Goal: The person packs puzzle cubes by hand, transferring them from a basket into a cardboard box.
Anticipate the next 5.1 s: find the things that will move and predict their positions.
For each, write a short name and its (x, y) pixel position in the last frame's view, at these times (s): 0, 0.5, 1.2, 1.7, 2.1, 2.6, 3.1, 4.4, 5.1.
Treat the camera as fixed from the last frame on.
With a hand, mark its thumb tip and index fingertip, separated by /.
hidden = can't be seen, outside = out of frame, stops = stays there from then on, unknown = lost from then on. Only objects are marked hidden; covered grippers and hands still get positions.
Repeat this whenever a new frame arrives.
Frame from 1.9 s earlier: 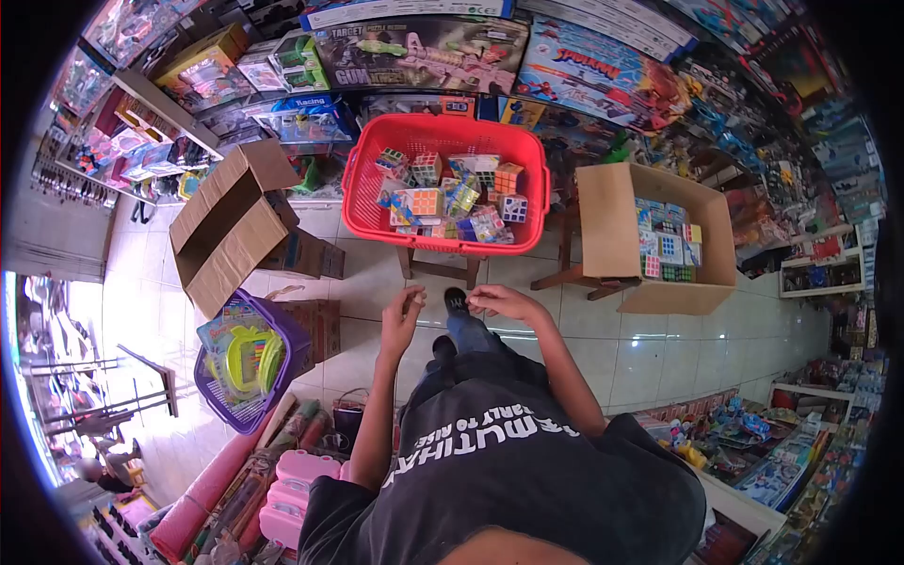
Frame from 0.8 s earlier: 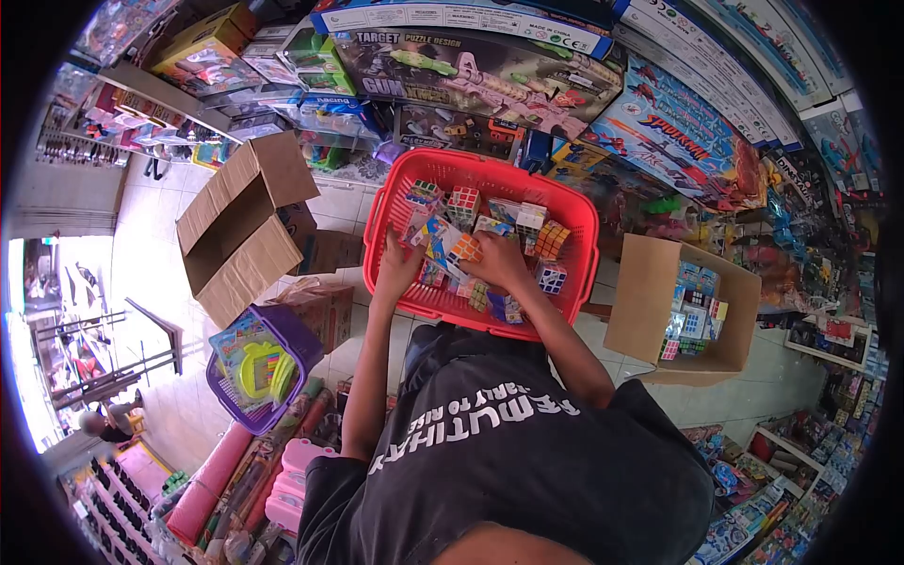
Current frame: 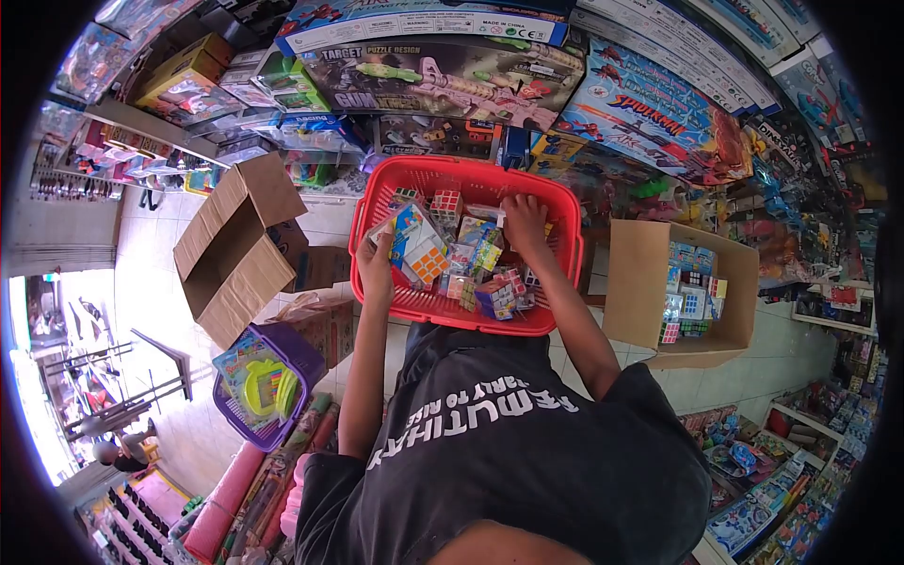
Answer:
blister-packed puzzle cube, orange face: (417, 246) (430, 259) (461, 357) (532, 387) (611, 408) (651, 410) (678, 333) (691, 303) (714, 309)
blister-packed puzzle cube, green face: (492, 216) (491, 213) (498, 329) (576, 374) (651, 393) (681, 397) (730, 341) (709, 303) (704, 300)
left hand: (386, 229)/(391, 223) (411, 237)/(418, 232) (453, 321)/(464, 320) (545, 356)/(556, 356) (635, 382)/(642, 379) (675, 390)/(676, 387) (695, 306)/(696, 304) (703, 283)/(701, 280) (723, 286)/(721, 283)
right hand: (510, 217)/(511, 205) (511, 226)/(519, 219) (520, 337)/(523, 331) (597, 390)/(611, 378) (636, 423)/(666, 406) (668, 420)/(691, 404) (729, 361)/(742, 342) (715, 312)/(725, 291) (722, 336)/(733, 312)

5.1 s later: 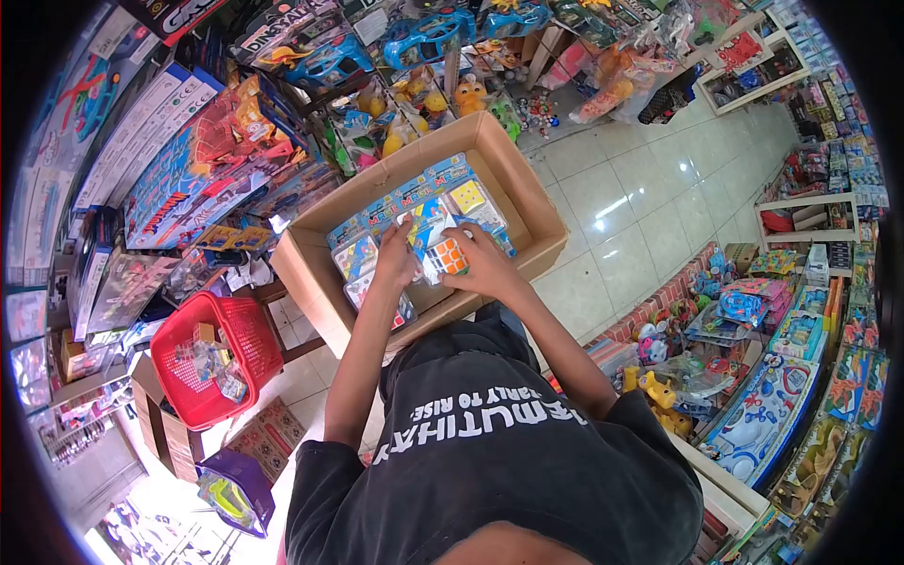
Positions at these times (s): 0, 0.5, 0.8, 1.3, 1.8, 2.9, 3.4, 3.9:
blister-packed puzzle cube, orange face: (439, 243) (481, 205) (471, 209) stops
left hand: (410, 215)/(415, 211) (445, 254)/(430, 221) (443, 259)/(433, 221) (440, 259)/(429, 215) (441, 337)/(446, 322) (420, 400)/(418, 397) (389, 421)/(389, 417) (325, 444)/(327, 438)
right hand: (447, 278)/(449, 234) (492, 237)/(499, 201) (477, 243)/(482, 206) (478, 242)/(494, 199) (487, 308)/(482, 307) (498, 367)/(502, 365) (460, 374)/(465, 370) (357, 412)/(361, 406)

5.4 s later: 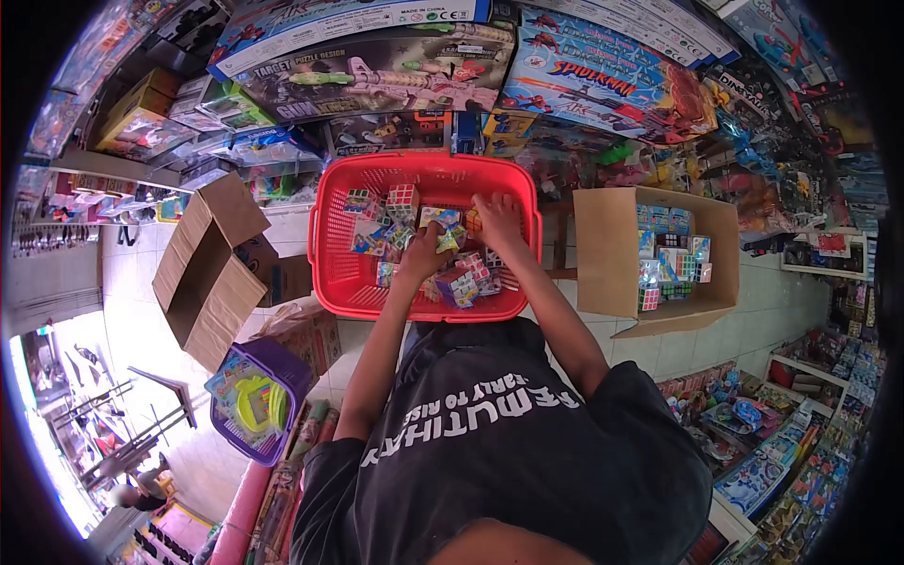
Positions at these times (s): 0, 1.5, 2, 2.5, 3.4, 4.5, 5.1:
black puzzle cube with green, orange and yellow faces: (476, 220) (421, 268) (396, 262) (461, 291) (635, 343) (666, 268) (690, 295)
small bagged puzzle cube, pink and yellow faces: (449, 237) (422, 235) (413, 246) (504, 275) (662, 342) (683, 262) (703, 271)
small bagged puzzle cube, blue face: (460, 288) (460, 288) (450, 284) (542, 291) (680, 356) (653, 297) (671, 300)
left hand: (453, 253)/(439, 231) (412, 276)/(422, 242) (388, 262)/(397, 255) (437, 292)/(462, 272) (633, 344)/(637, 322) (666, 267)/(663, 255) (696, 303)/(690, 278)
right hand: (480, 228)/(479, 198) (442, 233)/(442, 222) (448, 298)/(466, 266) (540, 300)/(548, 277) (681, 363)/(681, 349) (655, 304)/(654, 287) (703, 275)/(687, 261)

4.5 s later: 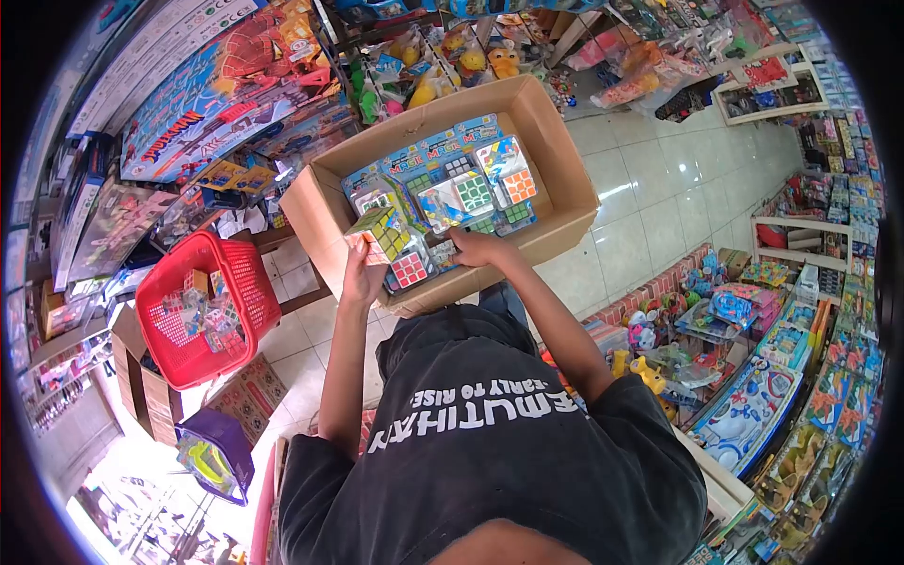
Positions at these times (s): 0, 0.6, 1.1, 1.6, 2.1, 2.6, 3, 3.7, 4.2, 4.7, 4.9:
black puzzle cube with green, orange and yellow faces: (379, 234) (440, 248) (405, 231) (406, 235) (446, 221) (507, 221) (493, 228) stops
small bagged puzzle cube, pink and yellow faces: (400, 212) (444, 206) (484, 230) (467, 245) stops
left hand: (357, 241)/(374, 217) (440, 260)/(439, 222) (401, 237)/(402, 213) (402, 240)/(403, 216) (450, 234)/(437, 198) (477, 237)/(472, 208) (476, 247)/(482, 237) (467, 245)/(482, 237) (466, 252)/(480, 242) (432, 337)/(440, 338) (422, 344)/(425, 340)
right hand: (449, 261)/(449, 238) (447, 211)/(438, 198) (493, 244)/(479, 210) (480, 257)/(463, 230) (486, 201)/(478, 190) (500, 238)/(507, 208) (496, 244)/(501, 213) (505, 237)/(498, 233) (520, 229)/(516, 221) (501, 308)/(501, 308) (481, 323)/(481, 323)

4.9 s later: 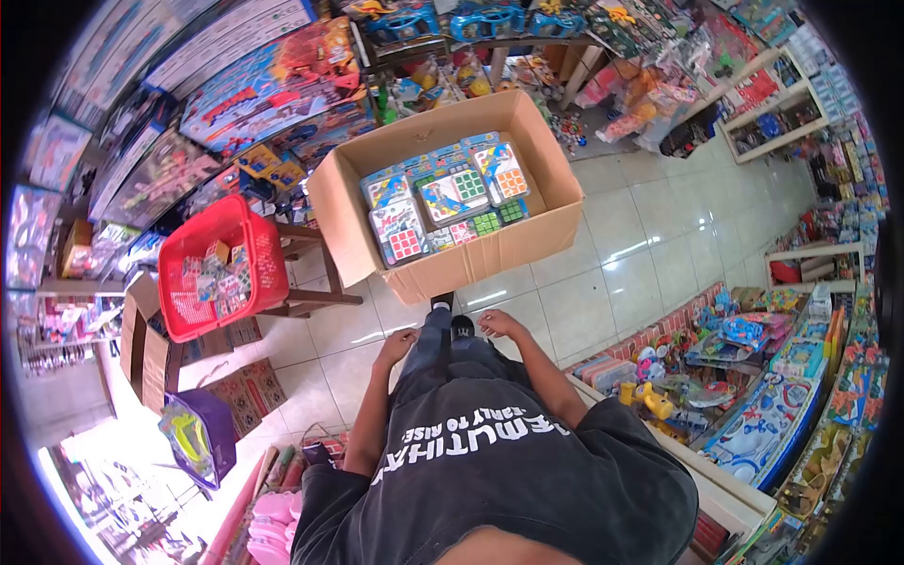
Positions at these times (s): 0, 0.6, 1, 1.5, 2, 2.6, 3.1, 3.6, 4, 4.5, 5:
wrapped white puzzle cube, red face: hidden hidden hidden (187, 316) (213, 283) (206, 275) (202, 286) (179, 315) (194, 329) (238, 330) (361, 336)
wrapped black puzzle cube, green and orange faces: hidden hidden hidden hidden (255, 291) (255, 291) (247, 287) (196, 302) (198, 339) (254, 353) (387, 363)
left hand: (416, 335)/(420, 335) (365, 377)/(368, 375) (306, 385)/(310, 381) (211, 355)/(214, 346) (211, 284)/(214, 278) (198, 267)/(212, 264) (198, 285)/(201, 273) (178, 315)/(182, 297) (196, 336)/(202, 316) (248, 352)/(248, 316) (375, 354)/(382, 323)
right hand: (477, 324)/(478, 325) (453, 341)/(457, 340) (345, 352)/(350, 350) (211, 324)/(214, 323) (247, 284)/(247, 262) (209, 270)/(213, 258) (235, 309)/(251, 287) (196, 309)/(204, 281) (200, 354)/(203, 320) (250, 373)/(261, 334) (402, 383)/(410, 342)

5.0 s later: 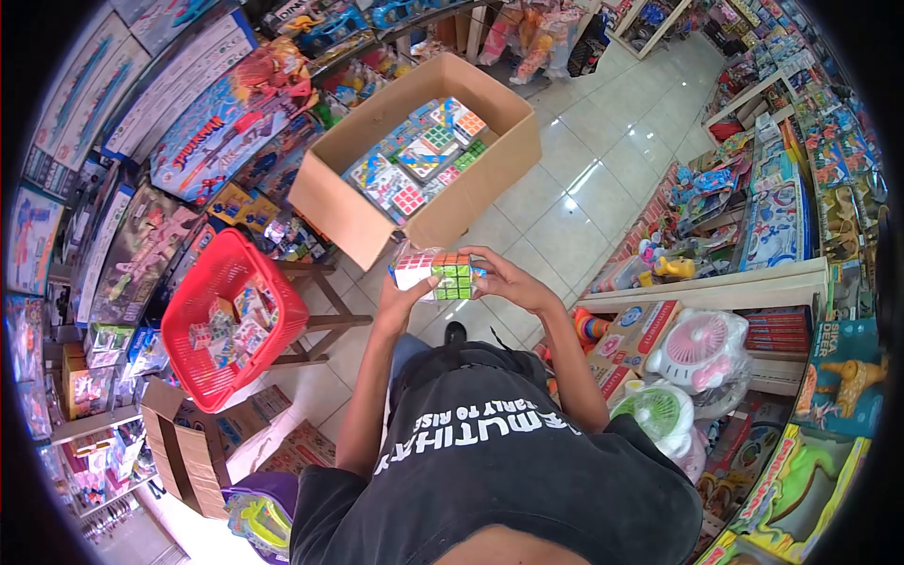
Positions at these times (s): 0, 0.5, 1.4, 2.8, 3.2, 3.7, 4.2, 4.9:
wrapped white puzzle cube, red face: (414, 271) (446, 198) (422, 135) (492, 104) (490, 136) (492, 140) (489, 146) (489, 149)
wrapped black puzzle cube, green and orange faces: (453, 277) (484, 203) (484, 147) hidden hidden hidden hidden hidden
left hand: (436, 279)/(428, 252) (464, 198)/(450, 188) (434, 129)/(420, 132) (495, 112)/(479, 100) (486, 143)/(489, 141) (486, 149)/(485, 137) (487, 154)/(487, 148) (485, 152)/(486, 148)
right hand: (477, 283)/(463, 251) (498, 203)/(489, 184) (483, 160)/(479, 144) (494, 106)/(488, 99) (499, 147)/(493, 130) (500, 149)/(498, 140) (498, 153)/(499, 147) (495, 153)/(500, 152)

